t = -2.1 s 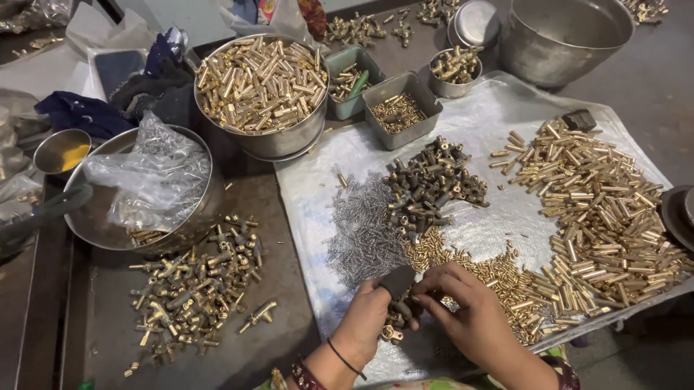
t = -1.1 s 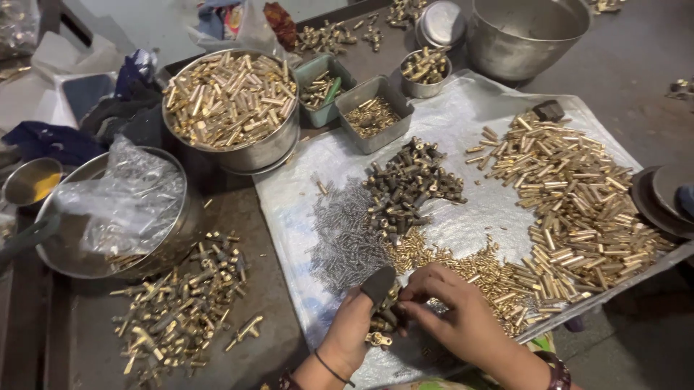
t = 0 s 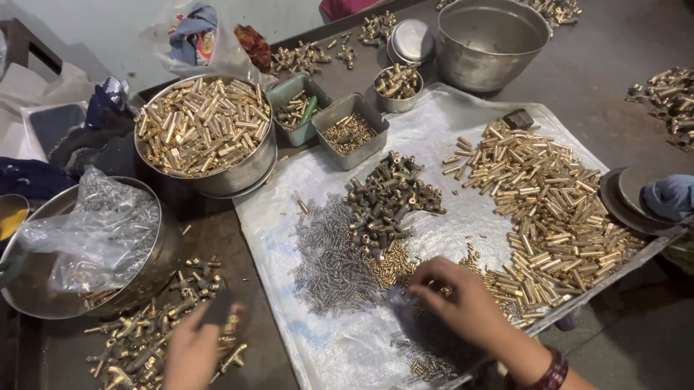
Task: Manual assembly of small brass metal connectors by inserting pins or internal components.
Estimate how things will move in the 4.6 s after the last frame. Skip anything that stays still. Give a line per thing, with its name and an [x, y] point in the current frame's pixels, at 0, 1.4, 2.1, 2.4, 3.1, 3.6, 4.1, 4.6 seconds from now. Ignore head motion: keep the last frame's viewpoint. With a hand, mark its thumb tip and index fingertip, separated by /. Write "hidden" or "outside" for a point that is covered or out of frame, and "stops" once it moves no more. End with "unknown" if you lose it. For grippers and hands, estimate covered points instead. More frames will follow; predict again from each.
dark brass connector body: hidden [377, 312] [393, 316] [394, 311] [405, 306] [404, 316] [399, 327] [395, 297]
left hand: [220, 306]/[233, 308] [392, 325]/[395, 311] [393, 335]/[406, 310] [403, 334]/[416, 309] [410, 324]/[415, 308] [409, 335]/[418, 325] [405, 305]/[413, 324] [389, 274]/[403, 300]
right hand: [413, 294]/[415, 285] [413, 235]/[413, 225] [404, 318]/[400, 304] [449, 281]/[445, 264] [431, 287]/[424, 277] [420, 303]/[417, 294] [435, 287]/[433, 276] [475, 240]/[478, 233]

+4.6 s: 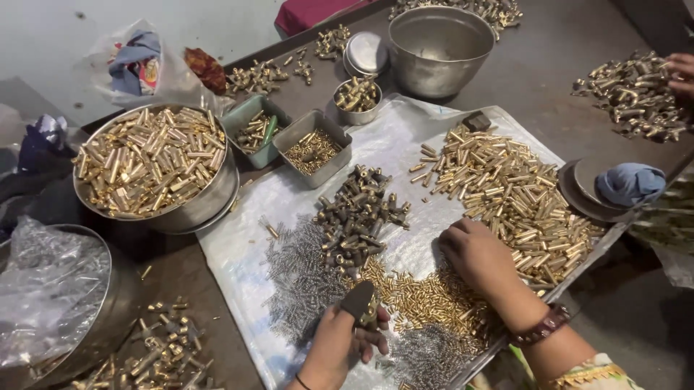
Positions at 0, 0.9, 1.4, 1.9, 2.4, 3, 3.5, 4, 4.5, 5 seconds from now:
dark brass connector body: [369, 315] [369, 332] [371, 334] hidden hidden hidden hidden hidden hidden hidden
dark brass connector body: hidden hidden [410, 247] [366, 299] [365, 317] [374, 327] [377, 325] [373, 320] [371, 319] [373, 314]
left hand: [360, 292]/[378, 317] [359, 298]/[374, 316] [366, 299]/[375, 319] [382, 313]/[380, 291] [389, 316]/[388, 304] [384, 341]/[390, 313] [388, 338]/[396, 318] [390, 330]/[393, 323] [387, 333]/[398, 321] [384, 333]/[391, 316]
right hand: [442, 246]/[444, 238] [379, 331]/[379, 319] [397, 257]/[397, 248] [387, 278]/[381, 255] [480, 216]/[476, 204] [387, 330]/[387, 320] [386, 329]/[390, 317] [449, 207]/[448, 197] [455, 252]/[452, 240] [408, 294]/[406, 284]

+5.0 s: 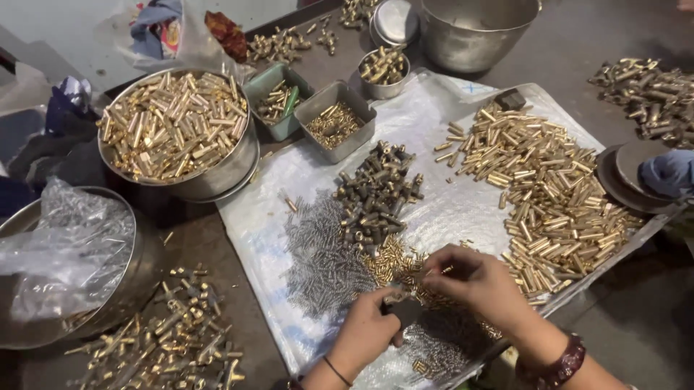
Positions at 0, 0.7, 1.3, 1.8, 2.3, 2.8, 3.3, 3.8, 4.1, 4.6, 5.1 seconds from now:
dark brass connector body: [395, 298] [405, 319] [382, 312] [375, 320] [376, 322] [374, 340] [379, 341] [379, 344] [375, 342] [344, 320] hidden
dark brass connector body: hidden hidden hidden hidden hidden [406, 189] [398, 273] [412, 279] [391, 284] [329, 286] [348, 289]
left hand: [406, 317]/[413, 301] [416, 337]/[422, 333] [380, 286]/[400, 314] [367, 282]/[385, 301] [370, 290]/[385, 304] [392, 300]/[394, 331] [400, 304]/[399, 282] [393, 313]/[403, 304] [394, 307]/[401, 287] [345, 284]/[349, 270] [364, 300]/[373, 285]
right hand: [435, 280]/[432, 270] [417, 307]/[411, 301] [409, 256]/[415, 249] [395, 310]/[388, 296] [395, 316]/[394, 303] [408, 204]/[403, 185] [409, 273]/[402, 256] [419, 293]/[406, 274] [413, 282]/[408, 273] [406, 295]/[407, 285] [403, 321]/[405, 314]

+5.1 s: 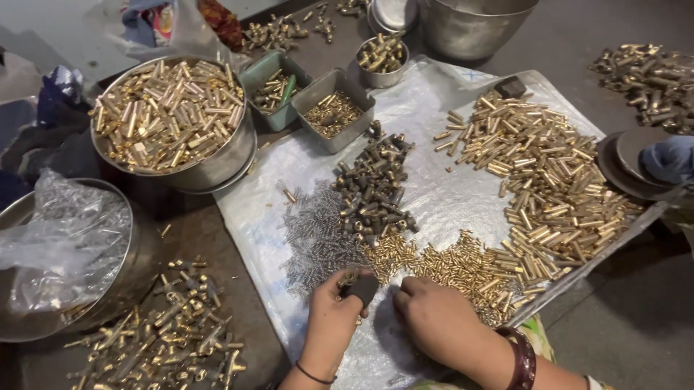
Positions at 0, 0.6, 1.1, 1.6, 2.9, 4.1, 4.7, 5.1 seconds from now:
dark brass connector body: [348, 281] [379, 288] [374, 291] [375, 294] [374, 292] [383, 300] [380, 301] [364, 334]
left hand: [365, 292]/[373, 276] [383, 310]/[397, 287] [376, 311]/[384, 289] [385, 306]/[387, 293] [393, 307]/[401, 293] [386, 318]/[397, 302] [386, 318]/[396, 306] [386, 309]/[389, 318]
right hand: [404, 312]/[406, 305] [414, 283]/[406, 274] [408, 282]/[400, 270] [407, 283]/[399, 273] [478, 199]/[489, 185] [397, 287]/[388, 276] [390, 294]/[394, 283] [388, 298]/[383, 291]

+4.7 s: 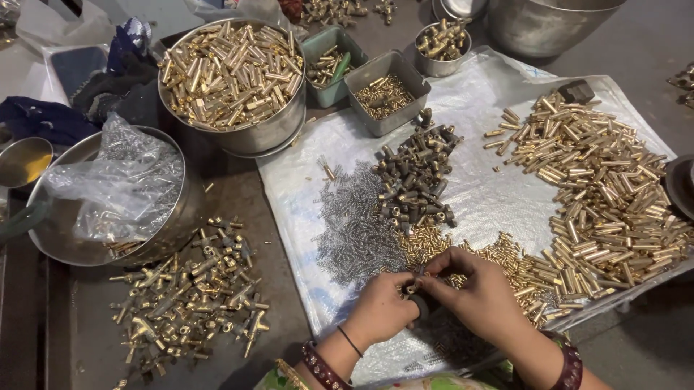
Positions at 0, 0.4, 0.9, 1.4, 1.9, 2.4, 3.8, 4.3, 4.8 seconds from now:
dark brass connector body: [412, 288] [393, 317] [395, 309] [396, 302] [382, 297] [389, 310] [399, 325] hidden hidden
left hand: [416, 306]/[427, 296] [420, 297]/[420, 306] [409, 278]/[420, 294] [406, 264]/[416, 288] [382, 247]/[400, 279] [399, 265]/[420, 275] [424, 305]/[438, 297] [417, 306]/[433, 286] [417, 307]/[429, 296]
right hand: [426, 283]/[431, 273] [424, 286]/[420, 278] [459, 241]/[458, 231] [455, 239]/[465, 233] [436, 269]/[430, 256] [416, 287]/[410, 276] [565, 235]/[568, 219] [463, 265]/[457, 253] [434, 279]/[424, 275]

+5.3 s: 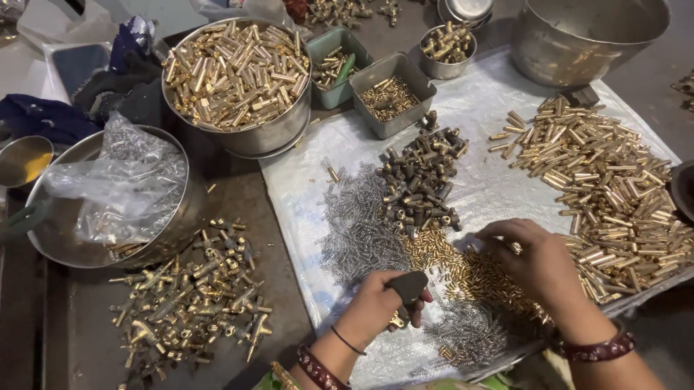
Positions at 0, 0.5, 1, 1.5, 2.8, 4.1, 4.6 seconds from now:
dark brass connector body: [399, 316] [391, 303] [394, 305] [407, 318] [406, 323] hidden hidden
dark brass connector body: hidden hidden hidden [451, 224] [424, 272] [420, 292] [420, 288]
brass cylindrical spindle: hidden hidden hidden hidden hidden [483, 227] [434, 277]
left hand: [416, 286]/[426, 301] [396, 257]/[411, 286] [396, 263]/[414, 278] [418, 288]/[427, 298] [422, 303]/[425, 259] [423, 308]/[436, 290] [426, 306]/[438, 289]
right hand: [481, 255]/[476, 241] [468, 260]/[462, 248] [417, 290]/[415, 277] [450, 233]/[451, 216] [438, 278]/[436, 265] [484, 238]/[483, 222] [448, 278]/[440, 266]

